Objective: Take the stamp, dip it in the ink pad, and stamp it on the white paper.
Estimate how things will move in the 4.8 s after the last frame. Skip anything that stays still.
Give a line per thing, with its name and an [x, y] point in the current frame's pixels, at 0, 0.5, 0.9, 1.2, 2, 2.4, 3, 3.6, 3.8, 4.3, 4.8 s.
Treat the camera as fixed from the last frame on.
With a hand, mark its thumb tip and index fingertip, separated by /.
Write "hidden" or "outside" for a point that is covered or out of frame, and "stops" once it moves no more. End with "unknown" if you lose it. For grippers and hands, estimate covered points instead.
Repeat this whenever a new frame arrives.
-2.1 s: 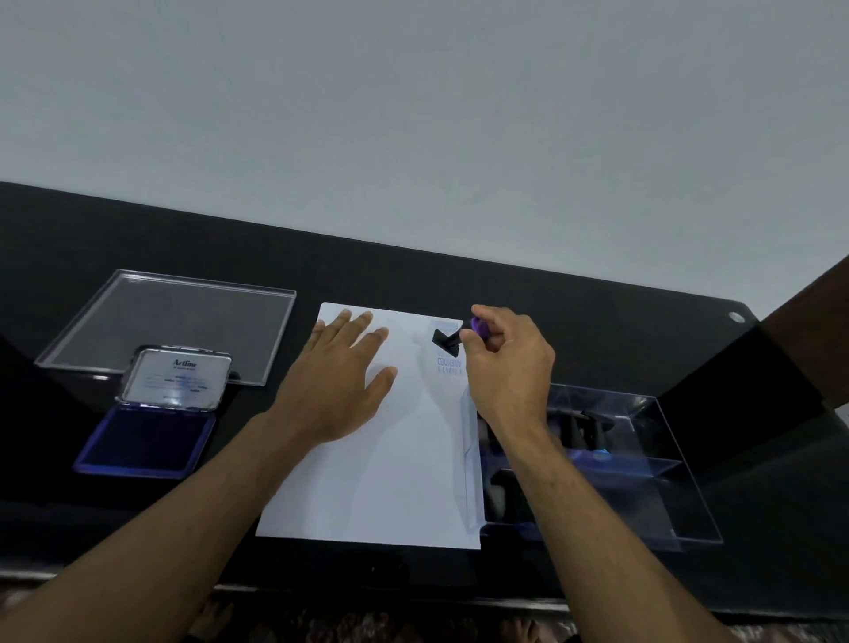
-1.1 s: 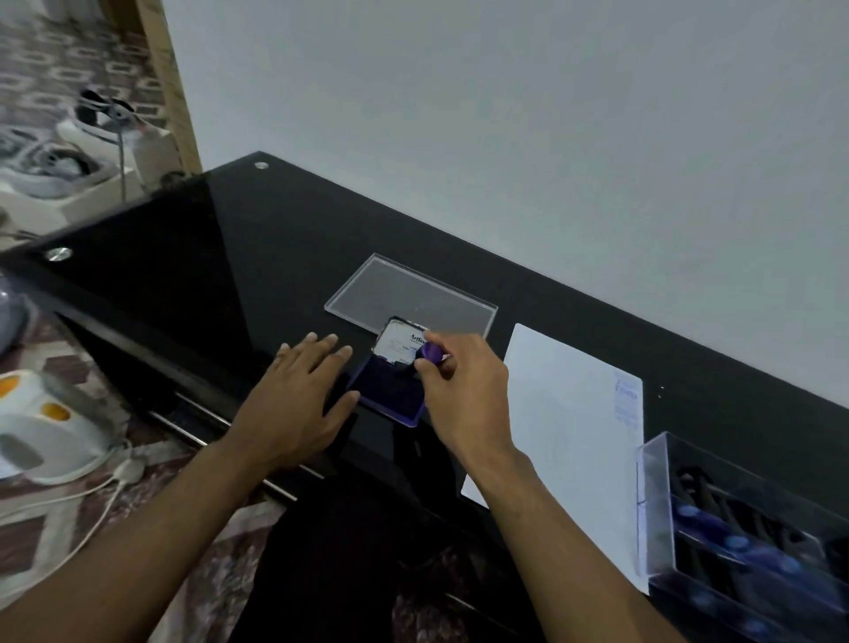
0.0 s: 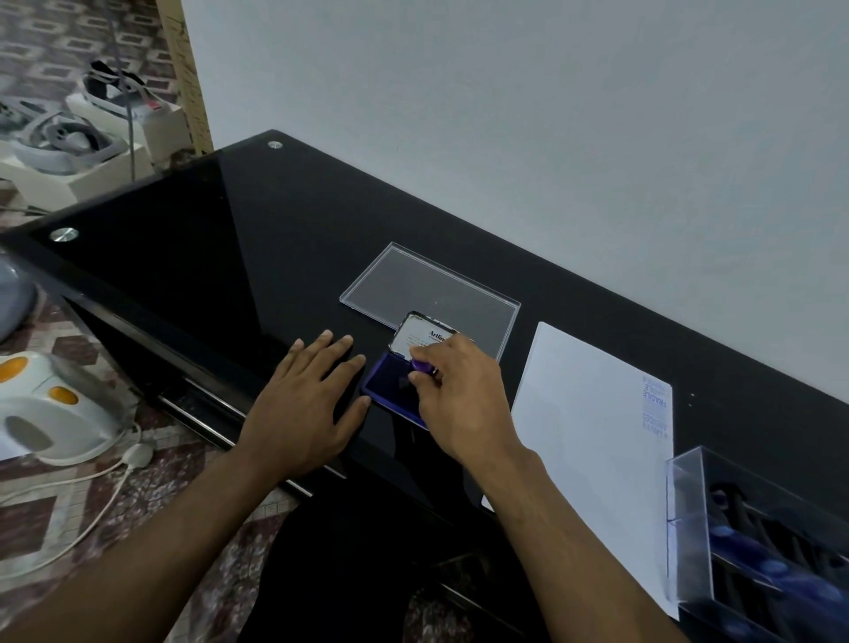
black stamp with purple knob: [417, 371] [417, 370] [417, 370] [417, 369] [559, 378] [670, 413] [697, 419] [682, 425] [678, 425] stops
left hand: [367, 397]/[359, 359] [367, 396]/[359, 359] [366, 396]/[359, 359] [366, 397]/[359, 359] [480, 394]/[469, 346] [603, 420]/[589, 368] [636, 423]/[620, 380] [632, 424]/[611, 386] stops
right hand: [414, 370]/[412, 343] [415, 366]/[412, 342] [414, 366]/[410, 343] [417, 364]/[413, 343] [553, 374]/[558, 349] [675, 406]/[680, 384] [704, 411]/[707, 394] [686, 416]/[689, 401] [681, 417]/[683, 402] [675, 420]/[678, 403] [675, 421]/[678, 406]

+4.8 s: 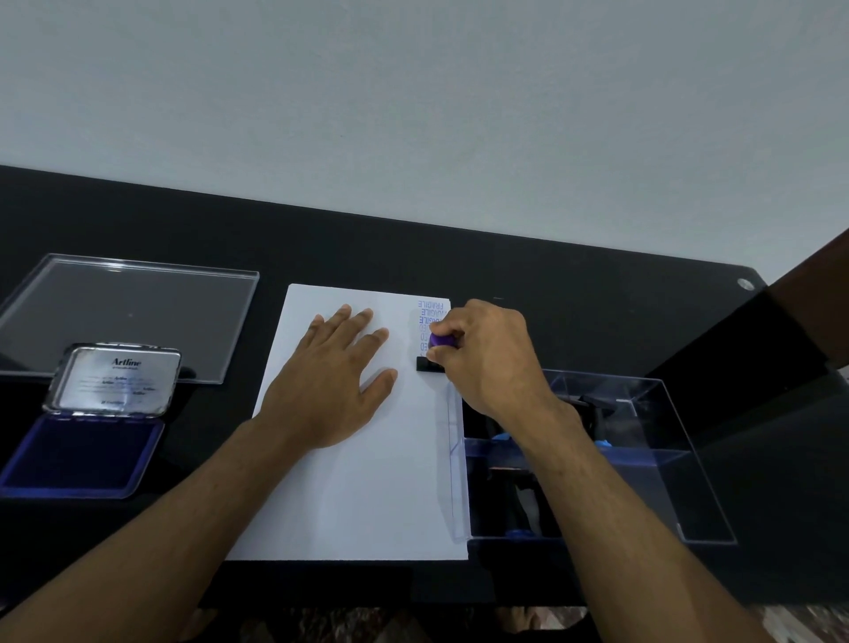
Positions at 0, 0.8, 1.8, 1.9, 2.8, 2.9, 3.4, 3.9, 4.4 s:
black stamp with purple knob: [436, 351] [438, 349] [477, 336] [477, 336] [388, 414] [387, 429] [398, 436] [205, 412] [24, 437]
left hand: [393, 368]/[382, 328] [391, 369]/[381, 328] [389, 368]/[381, 328] [390, 368]/[381, 328] [326, 463]/[318, 403] [318, 468]/[311, 405] [320, 465]/[310, 399] [62, 514]/[60, 435] outside
right hand: [433, 345]/[437, 326] [433, 343]/[437, 325] [497, 315]/[503, 307] [496, 315]/[502, 307] [399, 408]/[407, 380] [403, 420]/[413, 388] [406, 429]/[419, 401] [183, 418]/[190, 374] [16, 437]/[10, 402]

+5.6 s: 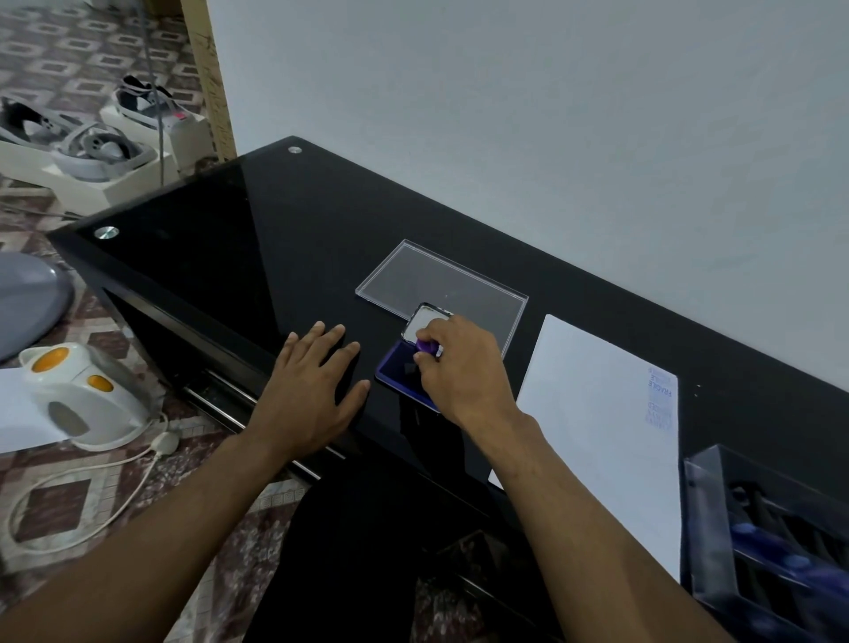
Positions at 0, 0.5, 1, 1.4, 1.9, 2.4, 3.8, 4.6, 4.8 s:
black stamp with purple knob: [423, 353] [423, 351] [423, 352] [431, 350] [553, 390] [691, 435] [684, 419] [676, 421] [675, 422]
left hand: [366, 381]/[354, 343] [366, 381]/[356, 344] [366, 381]/[354, 344] [375, 372]/[363, 329] [498, 397]/[488, 348] [621, 440]/[612, 389] [634, 426]/[613, 390] stops
right hand: [417, 352]/[419, 334] [417, 351]/[419, 330] [419, 354]/[419, 331] [426, 351]/[431, 323] [553, 387]/[555, 366] [696, 430]/[699, 410] [691, 410]/[693, 397] [678, 413]/[681, 401] [676, 413]/[681, 402]

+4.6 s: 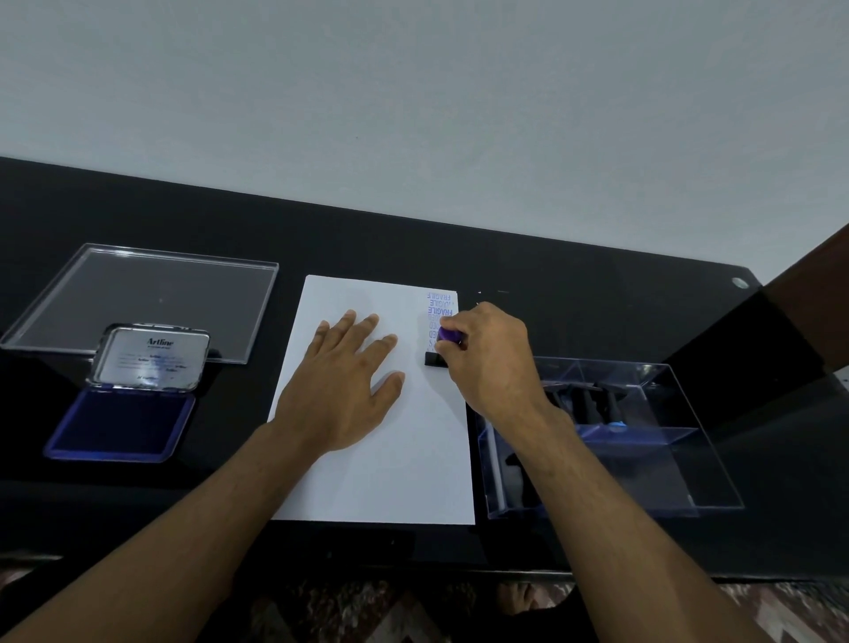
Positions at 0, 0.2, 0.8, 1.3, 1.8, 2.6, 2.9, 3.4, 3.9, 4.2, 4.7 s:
black stamp with purple knob: [444, 346] [444, 346] [444, 345] [444, 345] [444, 345] [463, 331] [467, 331] [469, 330] [534, 356] [648, 404] [755, 491]
left hand: [400, 370]/[390, 333] [401, 370]/[390, 334] [400, 371]/[390, 335] [399, 370]/[389, 335] [400, 371]/[389, 334] [398, 371]/[390, 336] [398, 371]/[390, 335] [398, 371]/[390, 337] [449, 386]/[435, 337] [528, 416]/[513, 362] [615, 453]/[602, 395]
right hand: [441, 337]/[446, 322] [440, 338]/[446, 324] [442, 339]/[446, 321] [441, 341]/[445, 325] [440, 340]/[444, 327] [472, 321]/[478, 311] [488, 315]/[491, 307] [487, 315]/[490, 306] [539, 336]/[549, 315] [613, 379]/[619, 354] [700, 456]/[713, 449]

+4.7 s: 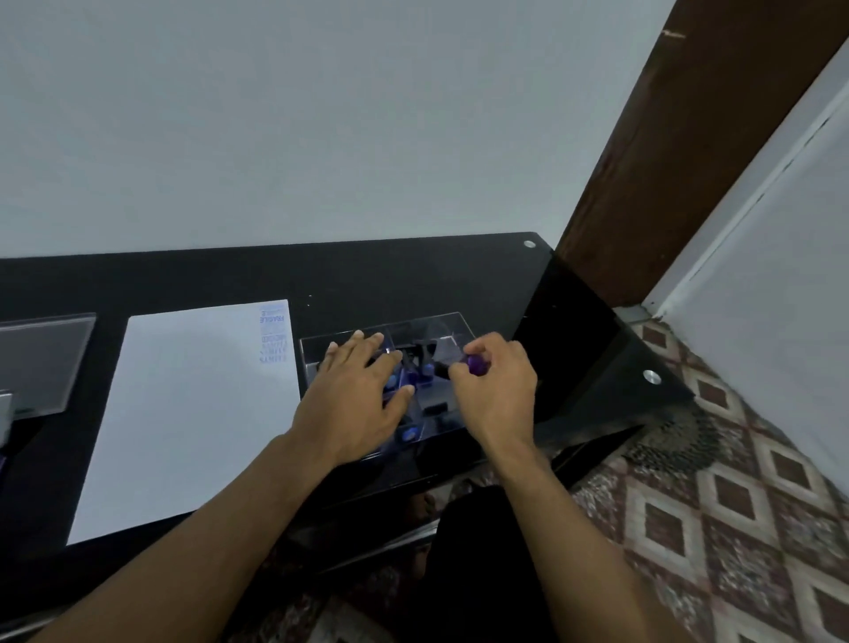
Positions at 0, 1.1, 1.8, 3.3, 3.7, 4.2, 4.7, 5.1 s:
black stamp with purple knob: [462, 367] hidden hidden [449, 398] stops
black stamp with blue knob: hidden hidden [420, 348] outside outside outside outside outside
left hand: [407, 383]/[398, 345] [384, 370]/[374, 343] [384, 370]/[375, 338] outside outside outside stops
right hand: [459, 364]/[465, 356] [423, 366]/[419, 346] [430, 346]/[427, 340] [9, 420]/outside outside outside outside outside

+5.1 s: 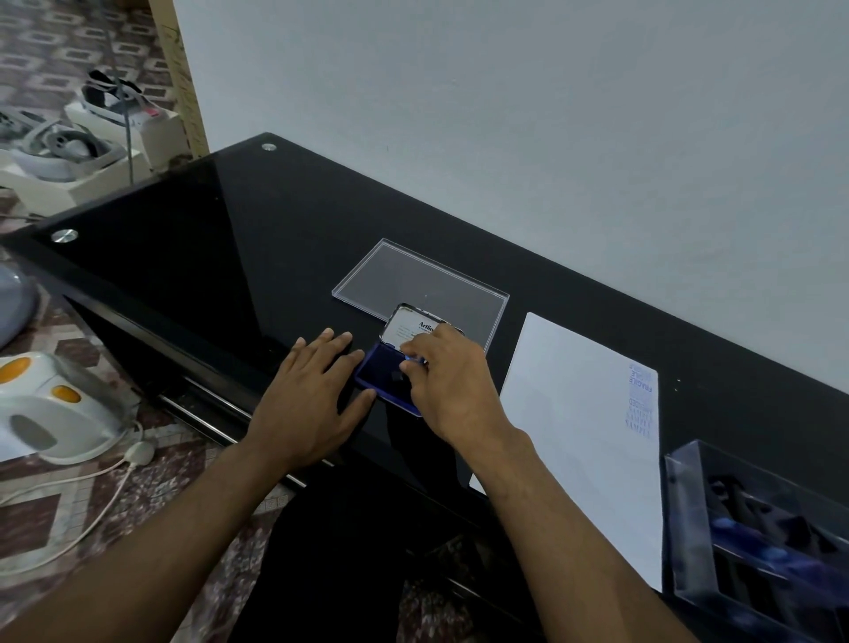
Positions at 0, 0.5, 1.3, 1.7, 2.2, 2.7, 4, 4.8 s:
black stamp with blue knob: [405, 366] [405, 366] [529, 383] [662, 426] [683, 422] [658, 426] [651, 428] [651, 427]
left hand: [370, 390]/[357, 353] [372, 389]/[358, 352] [482, 393]/[464, 338] [593, 434]/[576, 377] [625, 427]/[614, 382] [616, 424]/[598, 387] stops
right hand: [409, 359]/[407, 355] [409, 359]/[405, 351] [532, 379]/[530, 357] [669, 423]/[665, 402] [696, 420]/[690, 410] [665, 415]/[663, 406] [657, 422]/[656, 408] [658, 424]/[658, 414]

